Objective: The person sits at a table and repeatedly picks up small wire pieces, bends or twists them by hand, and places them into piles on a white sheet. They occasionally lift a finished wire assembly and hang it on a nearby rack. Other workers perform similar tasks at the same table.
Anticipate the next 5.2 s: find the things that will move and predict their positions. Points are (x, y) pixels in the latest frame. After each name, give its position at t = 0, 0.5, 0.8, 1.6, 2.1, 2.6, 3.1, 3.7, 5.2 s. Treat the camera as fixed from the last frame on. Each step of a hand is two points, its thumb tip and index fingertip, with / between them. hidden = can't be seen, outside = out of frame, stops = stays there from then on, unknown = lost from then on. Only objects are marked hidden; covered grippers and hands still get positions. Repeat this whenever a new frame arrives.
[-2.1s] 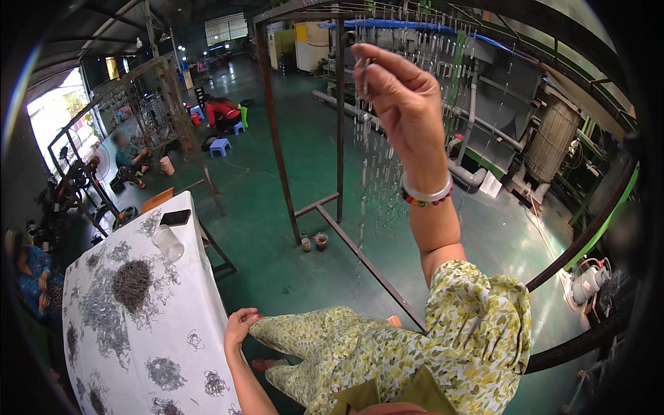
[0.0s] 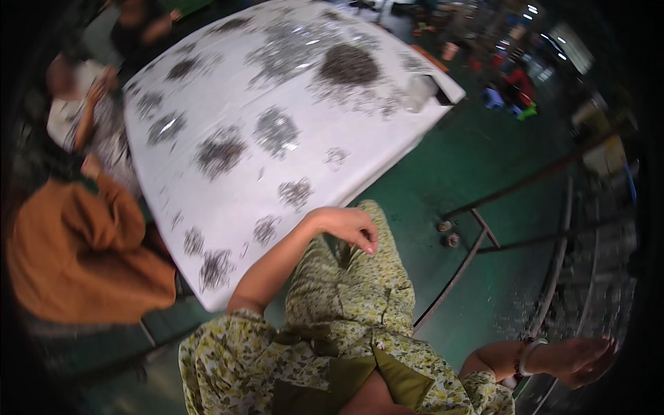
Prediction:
short chain of wire hooks and metal clips: hidden hidden hidden hidden hidden (316, 175) (311, 174) (298, 180) (346, 184)
left hand: (370, 251)/(373, 245) (215, 178)/(214, 177) (218, 182)/(216, 182) (251, 183)/(250, 180) (280, 184)/(278, 182) (315, 176)/(314, 176) (306, 174)/(306, 172) (293, 184)/(292, 182) (340, 191)/(341, 189)
right hand: (606, 312)/(617, 303) (531, 155)/(524, 135) (440, 138)/(441, 127) (306, 152)/(301, 149) (303, 151)/(299, 148) (320, 176)/(315, 167) (321, 177)/(314, 168) (303, 158)/(306, 154) (352, 180)/(350, 175)

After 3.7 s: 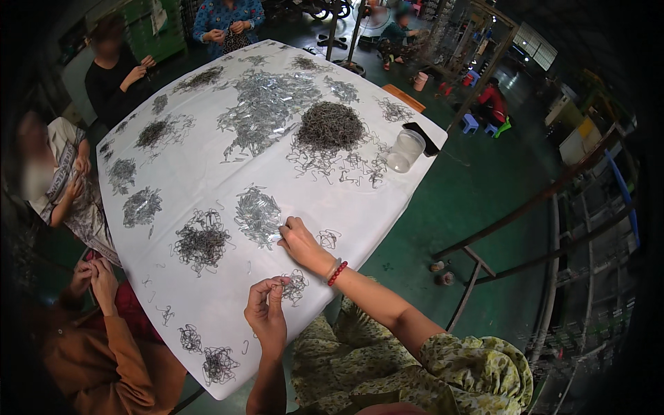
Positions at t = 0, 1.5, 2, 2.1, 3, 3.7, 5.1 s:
short chain of wire hooks and metal clips: (283, 281) (334, 277) (345, 287) (351, 285) (364, 297) (366, 300) (370, 301)
left hand: (279, 286)/(277, 284) (328, 284)/(328, 281) (218, 273)/(215, 266) (207, 271)/(205, 266) (196, 269)/(195, 270) (197, 261)/(194, 260) (364, 309)/(363, 303)
right hand: (282, 240)/(284, 235) (340, 274)/(336, 268) (347, 283)/(347, 277) (354, 283)/(353, 276) (367, 298)/(366, 289) (370, 301)/(369, 293) (374, 302)/(373, 293)

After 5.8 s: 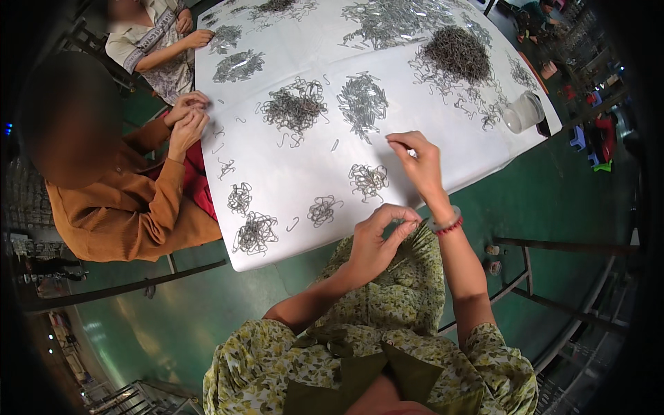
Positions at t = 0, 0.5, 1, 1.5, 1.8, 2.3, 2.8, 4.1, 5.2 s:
short chain of wire hooks and metal clips: (420, 223) (409, 213) (433, 214) (447, 222) (444, 218) (426, 214) (429, 209) (439, 210) (430, 219)
left hand: (409, 222)/(409, 217) (399, 217)/(399, 212) (425, 220)/(424, 212) (333, 154)/(330, 147) (296, 141)/(293, 141) (419, 209)/(419, 203) (419, 212)/(418, 208) (429, 215)/(429, 206) (283, 138)/(279, 141)
right hand: (396, 145)/(392, 138) (394, 146)/(389, 135) (441, 222)/(441, 214) (452, 224)/(456, 213) (450, 220)/(452, 209) (431, 217)/(433, 205) (435, 214)/(440, 196) (442, 217)/(446, 208) (434, 219)/(439, 207)

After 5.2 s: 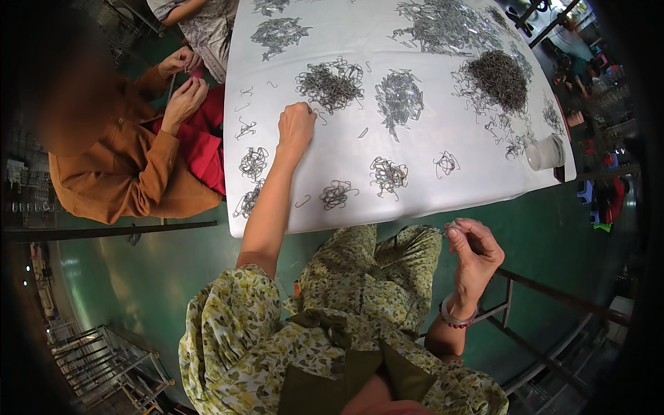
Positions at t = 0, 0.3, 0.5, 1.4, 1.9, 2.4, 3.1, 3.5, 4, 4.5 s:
short chain of wire hooks and metal clips: (446, 230) (443, 230) (445, 232) (427, 239) (431, 243) (456, 249) (453, 252) (456, 249) (461, 259) (452, 271)
left hand: (312, 112)/(308, 114) (361, 132)/(362, 132) (437, 234)/(440, 230) (415, 236)/(420, 232) (425, 240)/(427, 236) (445, 241)/(446, 235) (443, 243)/(447, 229) (312, 99)/(309, 96) (302, 88)/(301, 86) (370, 162)/(374, 152)
right hand: (450, 231)/(458, 221) (448, 234)/(454, 222) (447, 235)/(454, 223) (394, 133)/(392, 127) (418, 137)/(415, 129) (465, 266)/(469, 255) (463, 254)/(470, 249) (464, 250)/(470, 245) (467, 261)/(473, 257) (454, 274)/(460, 268)

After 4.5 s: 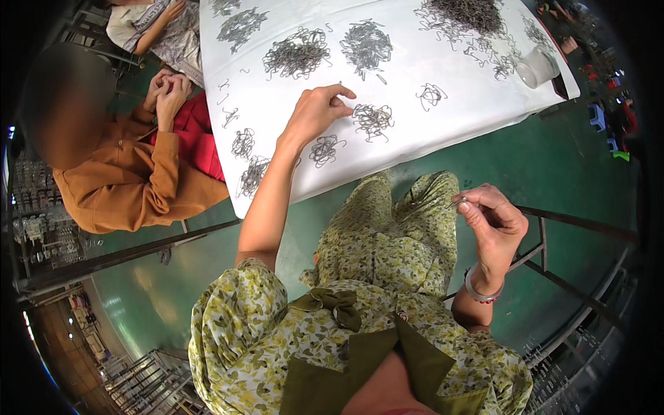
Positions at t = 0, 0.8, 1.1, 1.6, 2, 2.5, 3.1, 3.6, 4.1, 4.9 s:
short chain of wire hooks and metal clips: (455, 201) (445, 198) (439, 195) (444, 196) (450, 185) (442, 170) (449, 167) (461, 164) (451, 163) (443, 172)
left hand: (348, 112)/(350, 102) (242, 148)/(245, 132) (238, 178)/(235, 166) (272, 86)/(271, 85) (265, 77)/(264, 76) (400, 116)/(403, 112) (443, 172)/(446, 163) (449, 167)/(451, 156) (439, 170)/(445, 161) (439, 168)/(440, 164)
right hand: (459, 205)/(464, 196) (449, 202)/(455, 188) (449, 198)/(455, 185) (451, 200)/(458, 190) (457, 192)/(460, 183) (448, 176)/(447, 162) (455, 172)/(455, 160) (460, 171)/(465, 158) (386, 59)/(392, 64) (475, 134)/(471, 127)

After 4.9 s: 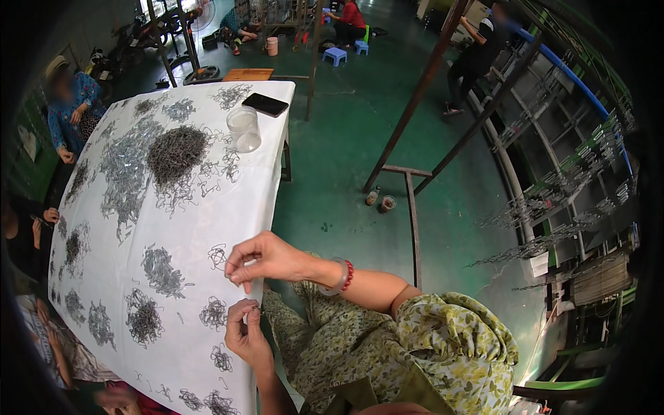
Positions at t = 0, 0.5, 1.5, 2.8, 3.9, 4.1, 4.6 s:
short chain of wire hooks and metal clips: (258, 306) (265, 291) (262, 299) (273, 300) (258, 288) (258, 286) (250, 304)
left hand: (254, 308)/(252, 306) (266, 297)/(261, 290) (154, 322)/(156, 322) (167, 313)/(167, 322) (253, 292)/(255, 288) (251, 292)/(252, 287) (248, 309)/(245, 304)
right hand: (234, 279)/(230, 275) (269, 292)/(263, 289) (262, 286)/(257, 280) (275, 301)/(268, 293) (266, 289)/(258, 282) (265, 282)/(256, 273) (195, 282)/(196, 283)

